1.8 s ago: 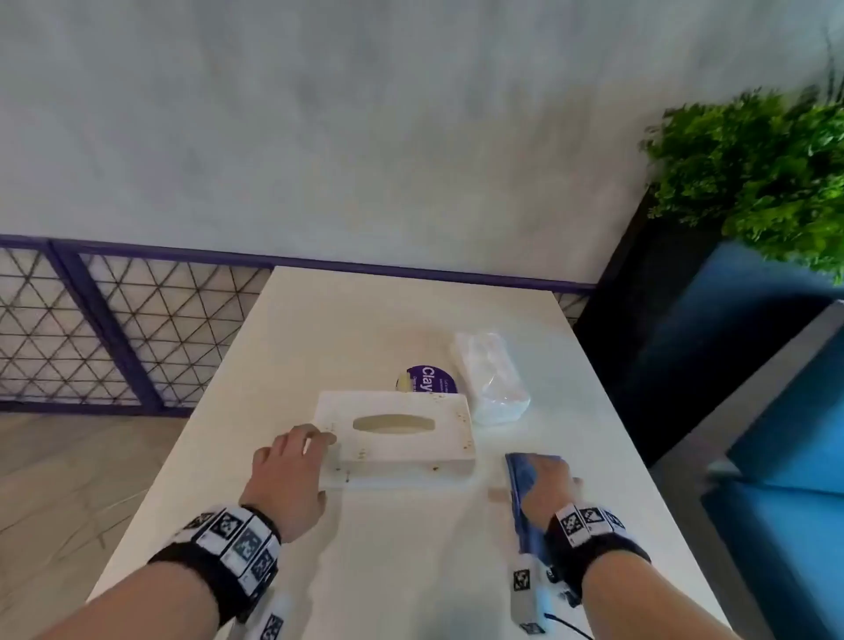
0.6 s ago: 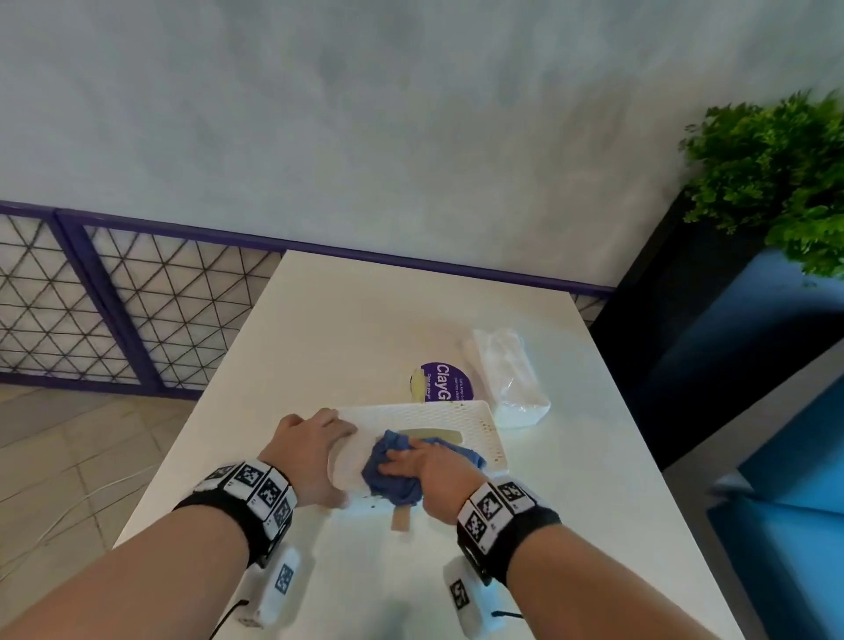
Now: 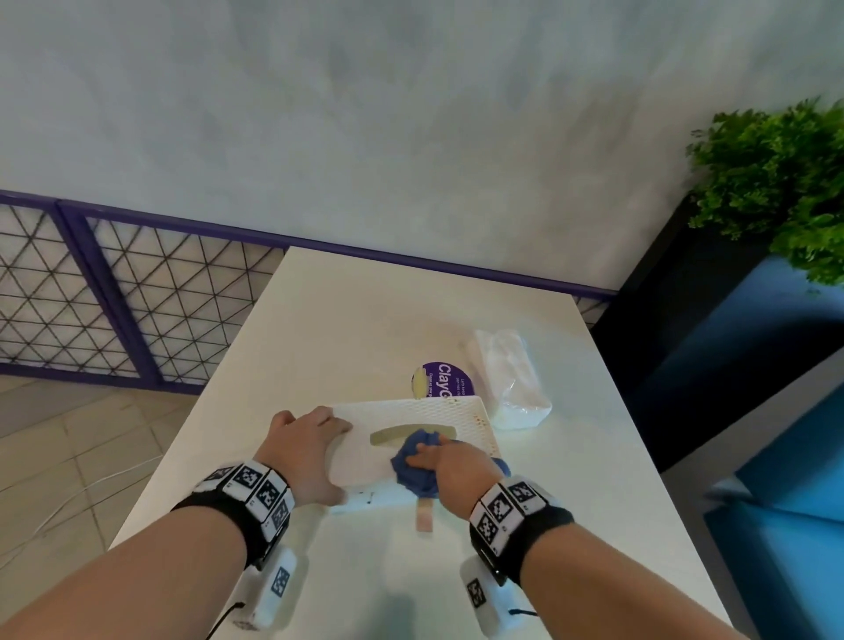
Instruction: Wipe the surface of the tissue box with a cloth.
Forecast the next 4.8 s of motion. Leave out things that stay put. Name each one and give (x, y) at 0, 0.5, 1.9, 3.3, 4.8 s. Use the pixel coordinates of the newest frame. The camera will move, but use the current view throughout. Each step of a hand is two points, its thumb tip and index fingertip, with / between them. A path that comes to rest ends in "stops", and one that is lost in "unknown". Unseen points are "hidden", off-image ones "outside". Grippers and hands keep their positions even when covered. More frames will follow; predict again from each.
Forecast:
white tissue box cover: (406, 446) (405, 448) (386, 449) (405, 458) (401, 471)
blue cloth: (422, 462) (455, 455) (461, 436) (506, 470) (509, 488)
left hand: (354, 496)/(353, 418) (352, 493)/(353, 416) (385, 475)/(413, 448) (430, 527)/(412, 476) (371, 538)/(392, 482)
right hand: (441, 475)/(409, 460) (470, 465)/(452, 452) (469, 471)/(455, 423) (527, 440)/(503, 421) (528, 464)/(505, 448)

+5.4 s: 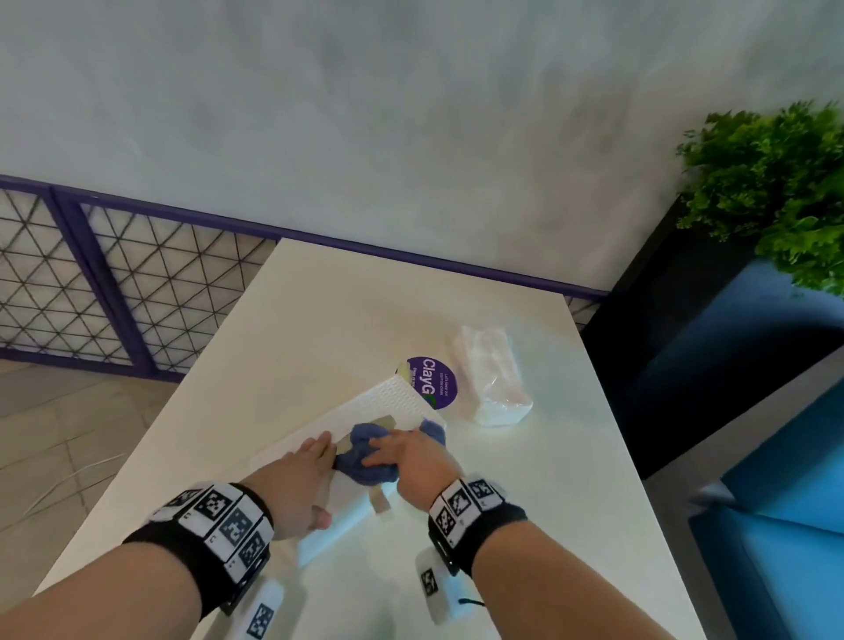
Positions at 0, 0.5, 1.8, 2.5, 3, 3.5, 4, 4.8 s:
white tissue box cover: (346, 462) (354, 456) (347, 464) (359, 452) (358, 459) (354, 466) (392, 426) (399, 409)
blue cloth: (372, 454) (352, 441) (359, 405) (309, 470) (314, 485) (469, 448) (493, 449) (397, 418)
left hand: (334, 508)/(336, 431) (330, 508)/(342, 438) (329, 507)/(331, 429) (324, 527)/(279, 428) (323, 535)/(291, 468) (330, 504)/(355, 457) (368, 410)/(374, 387) (370, 415)/(388, 398)
right hand: (407, 463)/(370, 455) (368, 469)/(362, 457) (369, 433)/(365, 410) (341, 496)/(307, 472) (335, 515)/(303, 497) (496, 439)/(480, 410) (521, 434)/(504, 398) (377, 467)/(386, 399)

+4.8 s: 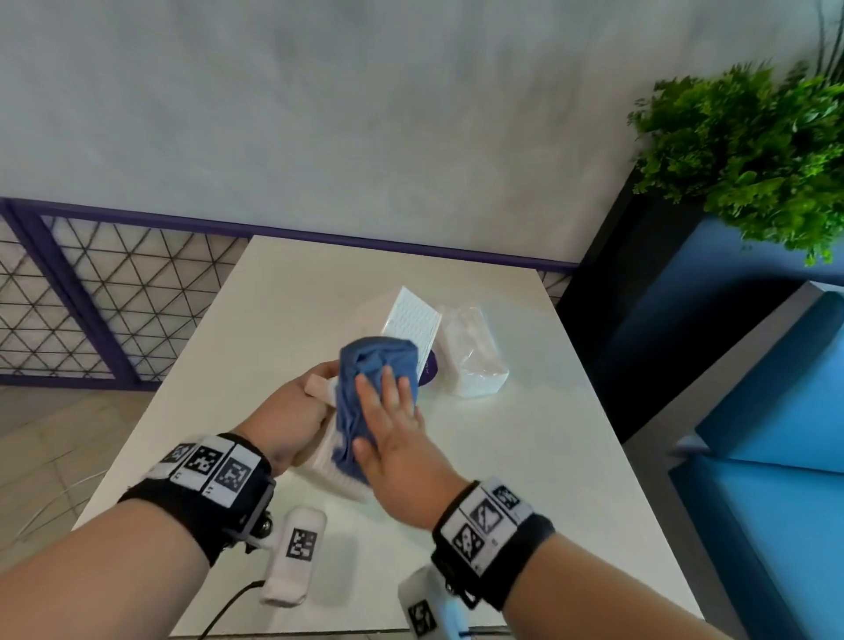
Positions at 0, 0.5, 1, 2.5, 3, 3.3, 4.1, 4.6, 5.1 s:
white tissue box cover: (376, 383) (383, 369) (381, 402) (328, 352) (336, 347) (356, 358) (369, 370) (355, 354) (359, 353)
blue cloth: (373, 389) (386, 350) (422, 320) (357, 333) (379, 320) (408, 365) (416, 439) (453, 335) (439, 321)
left hand: (348, 390)/(365, 374) (350, 364)/(367, 346) (351, 388)/(367, 362) (355, 368)/(355, 338) (362, 369)/(338, 321) (349, 403)/(332, 335) (362, 418)/(365, 308) (308, 397)/(295, 330) (326, 404)/(305, 337)
right hand: (357, 436)/(362, 372) (362, 382)/(365, 330) (417, 309)/(422, 268) (349, 325)/(347, 282) (369, 319)/(363, 283) (422, 328)/(412, 309) (371, 406)/(372, 330) (453, 296)/(453, 268) (421, 338)/(423, 306)

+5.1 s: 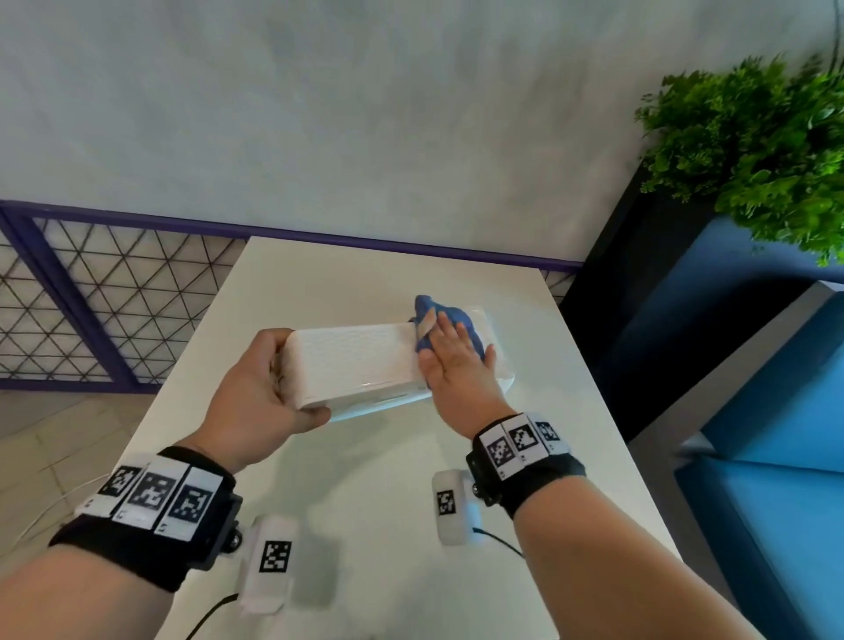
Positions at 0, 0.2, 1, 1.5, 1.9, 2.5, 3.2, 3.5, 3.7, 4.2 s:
white tissue box cover: (363, 366) (411, 355) (367, 369) (367, 372) (363, 357) (363, 376) (337, 380) (354, 358) (326, 375) (370, 370)
blue cloth: (444, 330) (344, 339) (430, 353) (437, 347) (487, 376) (401, 360) (380, 344) (409, 335) (391, 337) (442, 400)
white tissue box base plate: (376, 402) (375, 404) (372, 411) (376, 415) (366, 411) (338, 457) hidden hidden hidden hidden
left hand: (329, 419)/(306, 350) (333, 412)/(309, 351) (349, 415)/(318, 341) (340, 421)/(317, 344) (273, 417)/(276, 346) (383, 412)/(370, 336) (363, 393)/(351, 346) (368, 401)/(340, 326) (356, 389)/(341, 331) (354, 420)/(324, 340)
right hand: (426, 348)/(428, 313) (326, 376)/(316, 329) (427, 351)/(420, 320) (426, 356)/(423, 323) (457, 375)/(468, 332) (377, 417)/(392, 306) (351, 355)/(338, 311) (396, 328)/(397, 291) (350, 349)/(342, 300) (442, 345)/(434, 318)

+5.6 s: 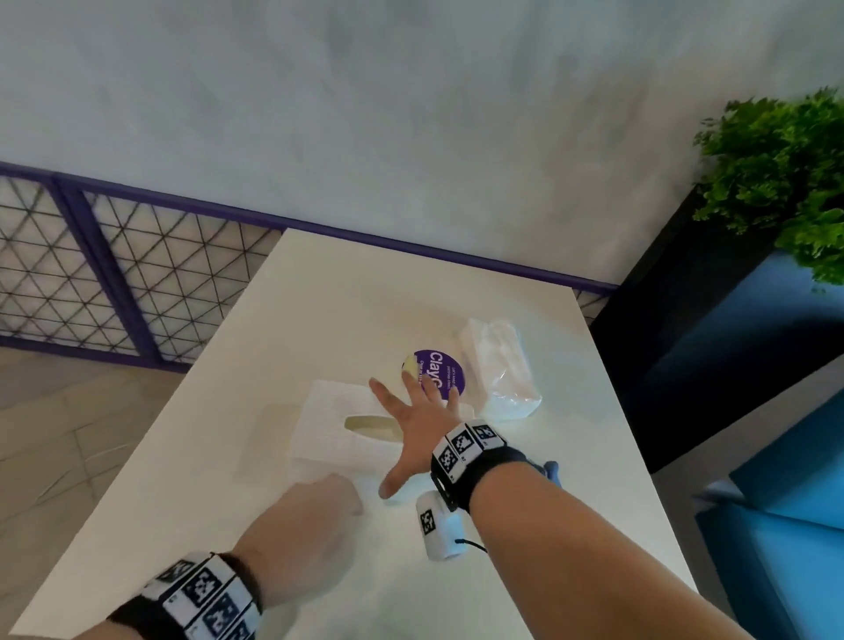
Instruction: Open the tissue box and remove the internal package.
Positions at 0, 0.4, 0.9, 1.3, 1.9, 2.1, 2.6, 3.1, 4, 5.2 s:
white tissue box cover: (359, 433) (332, 402) (338, 393) (343, 398) (343, 416) (351, 419) (356, 421) (350, 425) (357, 421) (396, 348)
left hand: (347, 548)/(366, 532) (316, 472)/(306, 442) (305, 445)/(312, 410) (306, 440)/(312, 412) (315, 456)/(318, 439) (317, 459)/(323, 438) (323, 476)/(331, 433) (321, 512)/(344, 412) (327, 501)/(337, 416) (317, 521)/(306, 541)
right hand: (385, 495)/(377, 379) (326, 440)/(365, 332) (321, 425)/(388, 310) (327, 435)/(387, 327) (317, 452)/(360, 423) (326, 462)/(372, 434) (332, 450)/(378, 436) (335, 437)/(372, 431) (352, 454)/(375, 429) (410, 378)/(413, 346)

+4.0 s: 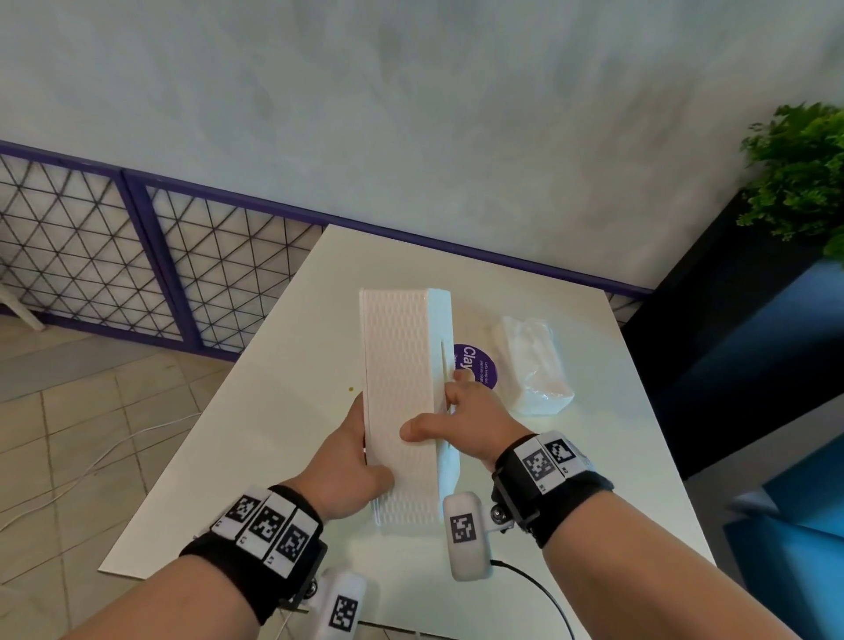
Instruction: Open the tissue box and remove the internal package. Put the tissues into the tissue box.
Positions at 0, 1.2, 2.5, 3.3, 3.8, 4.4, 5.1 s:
white tissue box cover: (406, 402) (436, 340) (435, 349) stops
plastic-wrapped tissue pack: (533, 364) (533, 364) (544, 354) (315, 323) (248, 495) (248, 509) (250, 506)
white tissue box base plate: hidden (402, 449) (415, 438) stops
left hand: (378, 473)/(388, 397) (364, 493)/(354, 511) (402, 504)/(416, 476) (345, 362)/(325, 304) (212, 556)/(243, 426) (244, 571)/(246, 446) (249, 567)/(235, 442)
right hand: (405, 430)/(421, 411) (450, 369)/(452, 339) (526, 384)/(563, 363) (364, 396)/(363, 328) (336, 423)/(311, 416) (271, 499)/(288, 485) (305, 466)/(295, 446)

